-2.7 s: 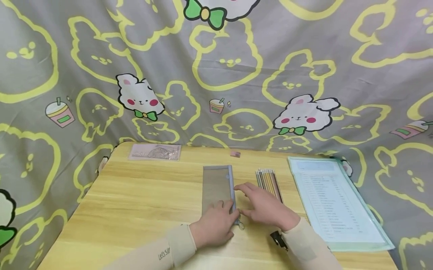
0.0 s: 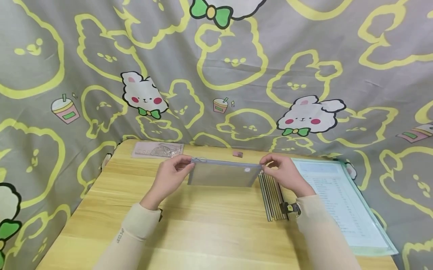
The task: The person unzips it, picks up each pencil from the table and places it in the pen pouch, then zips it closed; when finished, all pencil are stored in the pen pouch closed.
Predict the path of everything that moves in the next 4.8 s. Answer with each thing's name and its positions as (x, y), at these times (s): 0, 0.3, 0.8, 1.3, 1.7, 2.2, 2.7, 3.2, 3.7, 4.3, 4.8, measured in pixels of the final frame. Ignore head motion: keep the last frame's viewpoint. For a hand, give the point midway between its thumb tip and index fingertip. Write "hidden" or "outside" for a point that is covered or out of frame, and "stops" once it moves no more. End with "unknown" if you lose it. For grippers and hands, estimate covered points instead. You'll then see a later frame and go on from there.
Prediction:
gray mesh zipper pen pouch: (224, 173) (228, 178) (224, 181) (220, 184) (220, 181) (220, 179) (222, 179) (223, 181) (225, 181) (226, 182) (228, 186)
left hand: (194, 163) (199, 167) (202, 172) (203, 175) (196, 172) (191, 171) (191, 171) (193, 172) (194, 173) (196, 172) (211, 180)
right hand: (261, 167) (266, 171) (227, 171) (215, 177) (229, 176) (255, 175) (269, 178) (271, 181) (254, 172) (232, 172) (238, 180)

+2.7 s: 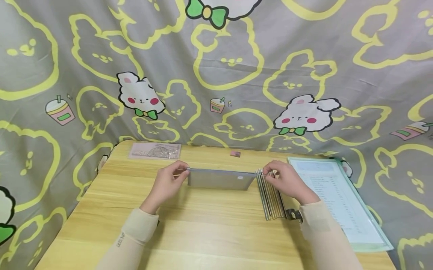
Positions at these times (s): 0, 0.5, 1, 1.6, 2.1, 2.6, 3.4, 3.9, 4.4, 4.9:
gray mesh zipper pen pouch: (220, 179) (221, 180) (223, 180) (224, 182) (226, 185) (229, 189) (223, 189) (226, 196) (214, 191) (219, 194)
left hand: (189, 172) (190, 173) (191, 173) (194, 172) (209, 180) (222, 187) (197, 186) (210, 188) (210, 184) (214, 186)
right hand: (266, 177) (268, 180) (252, 171) (229, 172) (235, 180) (238, 184) (252, 191) (247, 195) (278, 183) (281, 188)

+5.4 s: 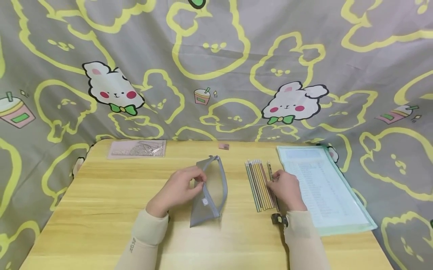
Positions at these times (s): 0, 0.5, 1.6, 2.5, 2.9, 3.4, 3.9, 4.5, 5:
black pencil: (274, 187) (231, 190) hidden hidden hidden hidden hidden hidden hidden
red pencil: (268, 184) (268, 184) (268, 184) (268, 184) (268, 184) (268, 185) (269, 187) (273, 188) (249, 188)
left hand: (203, 185) (204, 184) (212, 190) (207, 188) stops
right hand: (272, 181) (231, 181) (213, 186) (272, 176) (269, 178) (269, 181) (269, 184) (272, 184) (249, 183)

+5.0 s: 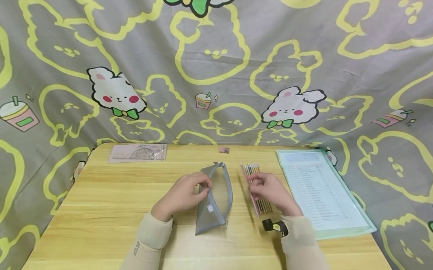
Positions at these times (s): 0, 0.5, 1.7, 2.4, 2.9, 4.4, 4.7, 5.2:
red pencil: (250, 191) (227, 199) hidden hidden hidden hidden hidden hidden
yellow pencil: (264, 187) (264, 187) (264, 187) (264, 187) (264, 189) (234, 199) (226, 198) (221, 199)
right hand: (249, 186) (225, 194) (239, 176) (263, 175) (265, 180) (230, 190) (224, 188) (219, 188)

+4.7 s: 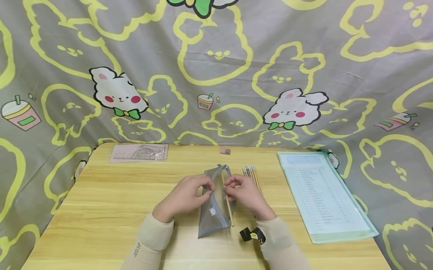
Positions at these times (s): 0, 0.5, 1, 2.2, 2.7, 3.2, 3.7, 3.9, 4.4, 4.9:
light wood-colored pencil: hidden (262, 190) (262, 190) (262, 190) (261, 191) (265, 188) (264, 180) (258, 182) (241, 195) (231, 198)
right hand: (225, 189) (220, 190) (219, 189) (262, 177) (261, 179) (261, 182) (260, 173) (253, 176) (235, 190) (225, 191)

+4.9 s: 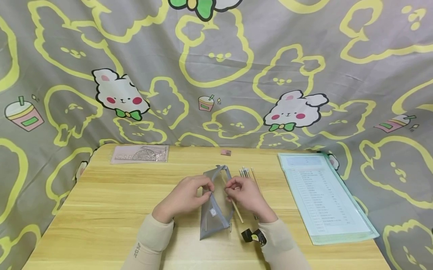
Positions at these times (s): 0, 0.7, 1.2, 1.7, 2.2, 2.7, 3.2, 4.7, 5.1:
tan pencil: (256, 184) (256, 184) (256, 184) (256, 184) (260, 192) (260, 193) (248, 194) (222, 205) (220, 205)
right hand: (226, 192) (225, 191) (260, 178) (260, 179) (258, 182) (259, 187) (247, 186) (221, 195) (221, 193)

